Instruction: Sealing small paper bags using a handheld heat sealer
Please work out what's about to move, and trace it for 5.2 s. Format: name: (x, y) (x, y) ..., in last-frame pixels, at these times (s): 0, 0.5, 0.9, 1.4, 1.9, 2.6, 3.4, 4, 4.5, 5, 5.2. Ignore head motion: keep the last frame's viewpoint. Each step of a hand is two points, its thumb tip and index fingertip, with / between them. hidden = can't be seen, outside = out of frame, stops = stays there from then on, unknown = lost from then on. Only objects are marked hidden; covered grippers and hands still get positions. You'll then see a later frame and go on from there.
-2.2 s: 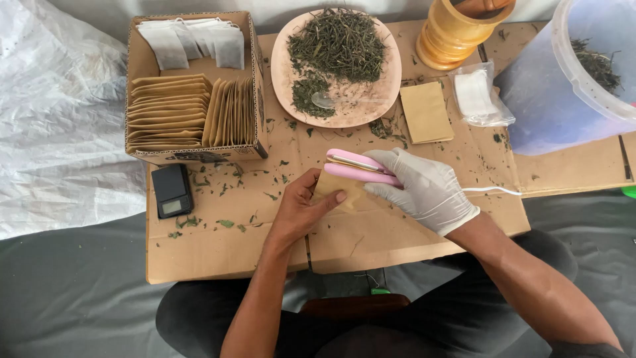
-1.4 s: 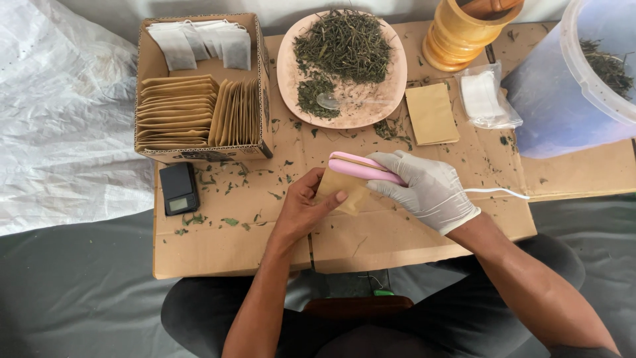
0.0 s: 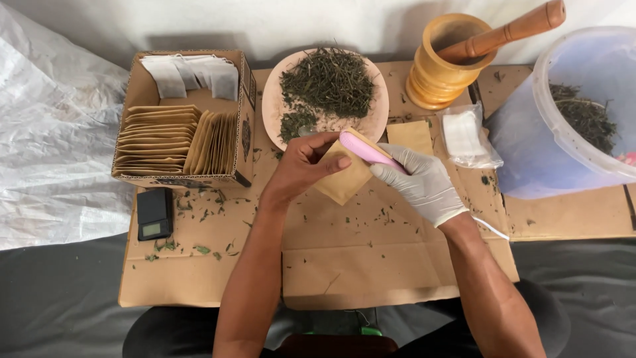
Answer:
pink handheld heat sealer: (371, 153) (377, 154) (361, 144) (358, 144) (359, 145) (361, 145) (353, 158) stops
brown paper pouch: (344, 174) (348, 173) (337, 161) (335, 162) (336, 163) (338, 163) (337, 178) stops
left hand: (350, 161)/(352, 137) (342, 160)/(340, 169) (337, 147)/(338, 157) (336, 148)/(334, 159) (335, 147)/(333, 158) (338, 152)/(331, 162) (344, 173)/(338, 174) (346, 187)/(342, 183) (347, 187)/(344, 181) (348, 182)/(344, 184) (348, 178)/(342, 184)
right hand: (367, 168)/(373, 148) (371, 168)/(379, 149) (361, 158)/(370, 136) (359, 158)/(365, 135) (359, 159)/(366, 138) (354, 158)/(364, 139) (354, 171)/(358, 157) (362, 170)/(363, 156) stops

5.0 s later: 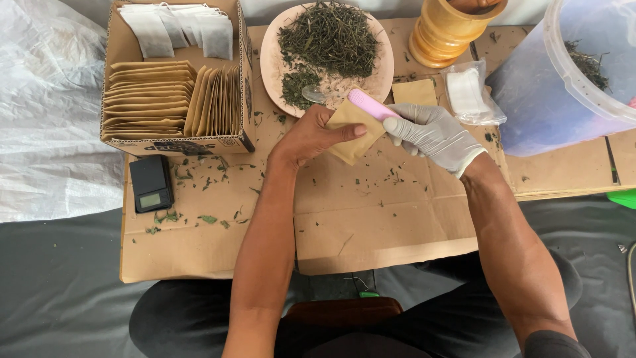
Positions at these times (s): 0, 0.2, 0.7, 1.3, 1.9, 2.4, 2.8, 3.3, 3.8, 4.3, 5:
left hand: (368, 134)/(361, 139) (365, 132)/(357, 140) (359, 131)/(351, 140) (356, 129)/(349, 139) (360, 129)/(353, 140) stops

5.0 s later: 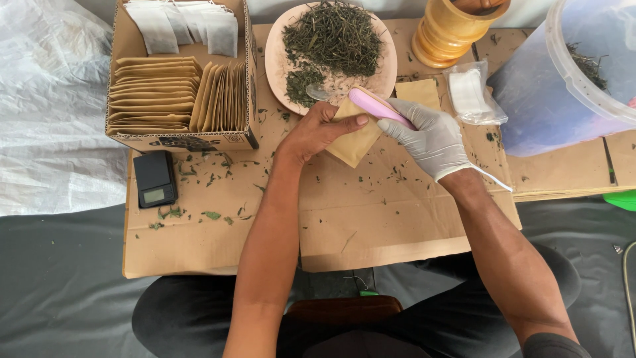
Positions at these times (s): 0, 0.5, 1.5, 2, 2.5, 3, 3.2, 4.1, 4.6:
pink handheld heat sealer: (380, 107) (379, 107) (418, 113) (386, 156) stops
brown paper pouch: (354, 132) (354, 132) (332, 94) (327, 89) (346, 82) (372, 91) (382, 86) (371, 153) (285, 56)
left hand: (366, 123)/(356, 136) (367, 122)/(356, 135) (337, 88)/(338, 101) (327, 86)/(328, 101) (330, 83)/(340, 107) (353, 95)/(364, 114) (357, 84)/(352, 45) (366, 136)/(362, 143) (257, 53)/(275, 33)
right hand: (376, 123)/(385, 103) (378, 122)/(386, 103) (408, 129)/(416, 93) (381, 168)/(382, 134) (378, 153)/(384, 118) (399, 106)/(405, 100) (416, 95)/(416, 93) (387, 134)/(387, 134) (415, 136)/(411, 113)

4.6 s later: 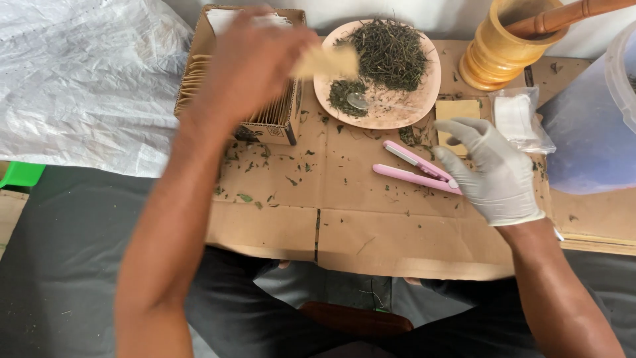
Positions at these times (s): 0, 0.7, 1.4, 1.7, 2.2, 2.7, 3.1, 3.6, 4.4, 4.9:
brown paper pouch: (326, 63) (244, 36) (236, 57) (235, 59) (237, 57) hidden hidden hidden hidden hidden
left hand: (302, 58)/(320, 42) (225, 27)/(231, 19) (225, 53)/(223, 49) (221, 56)/(222, 52) (215, 60)/(230, 53) (292, 62)/(312, 46) (359, 153)/(371, 152) (351, 152)/(356, 155) (349, 149)/(355, 152) (347, 145)/(357, 146)
right hand: (439, 149)/(438, 126) (476, 165)/(471, 151) (465, 167)/(462, 152) (463, 168)/(458, 152) (430, 182)/(434, 159) (422, 178)/(427, 152) (412, 175)/(424, 147) (404, 179)/(417, 151) (402, 186)/(415, 153) (408, 177)/(415, 147)

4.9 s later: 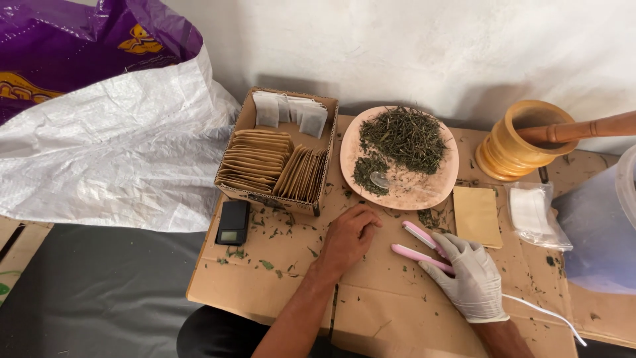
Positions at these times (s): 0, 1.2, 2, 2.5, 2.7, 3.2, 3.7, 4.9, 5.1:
white tea bag: hidden hidden hidden (316, 110) (315, 95) (376, 144) (431, 222) (401, 234) (396, 231)
left hand: (370, 223)/(380, 226) (347, 172)/(358, 150) (302, 126)/(297, 115) (308, 123)/(294, 116) (310, 112)/(302, 106) (369, 160)/(355, 163) (423, 243)/(413, 242) (397, 241)/(377, 188) (392, 236)/(378, 186)
right hand: (426, 259)/(434, 233) (426, 261)/(434, 231) (423, 262)/(434, 232) (423, 259)/(435, 230) (421, 262)/(432, 231) (448, 247)/(449, 233) (441, 221)/(440, 214) (450, 267)/(455, 240) (447, 289)/(459, 253)

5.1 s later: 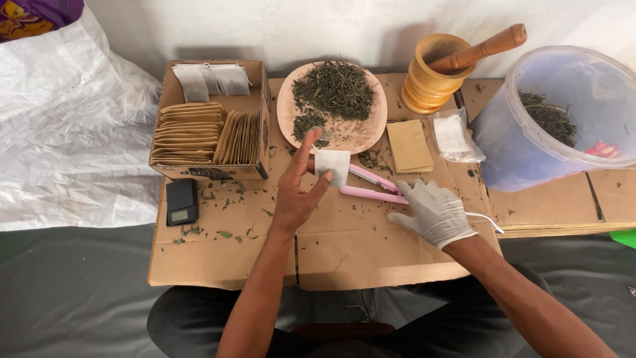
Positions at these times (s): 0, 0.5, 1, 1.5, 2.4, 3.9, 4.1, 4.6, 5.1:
pink handheld heat sealer: (379, 188) (386, 185) (387, 187) (368, 186) (364, 186) (363, 189) (363, 188) (365, 183) (359, 179)
white tea bag: (332, 168) (334, 176) (354, 185) (357, 190) (355, 195) (357, 200) (358, 200) (356, 196) (350, 194)
left hand: (330, 174)/(307, 130) (333, 181)/(314, 144) (352, 193)/(340, 157) (355, 194)/(343, 156) (357, 195)/(345, 158) (352, 198)/(339, 156) (356, 201)/(336, 154) (355, 196)/(353, 175) (349, 186)/(353, 182)
right hand: (394, 218)/(399, 184) (390, 203)/(397, 177) (381, 207)/(386, 175) (369, 202)/(371, 178) (366, 200)/(368, 180) (367, 202)/(367, 183) (368, 201)/(369, 182) (371, 195)/(372, 176) (362, 191)/(365, 173)

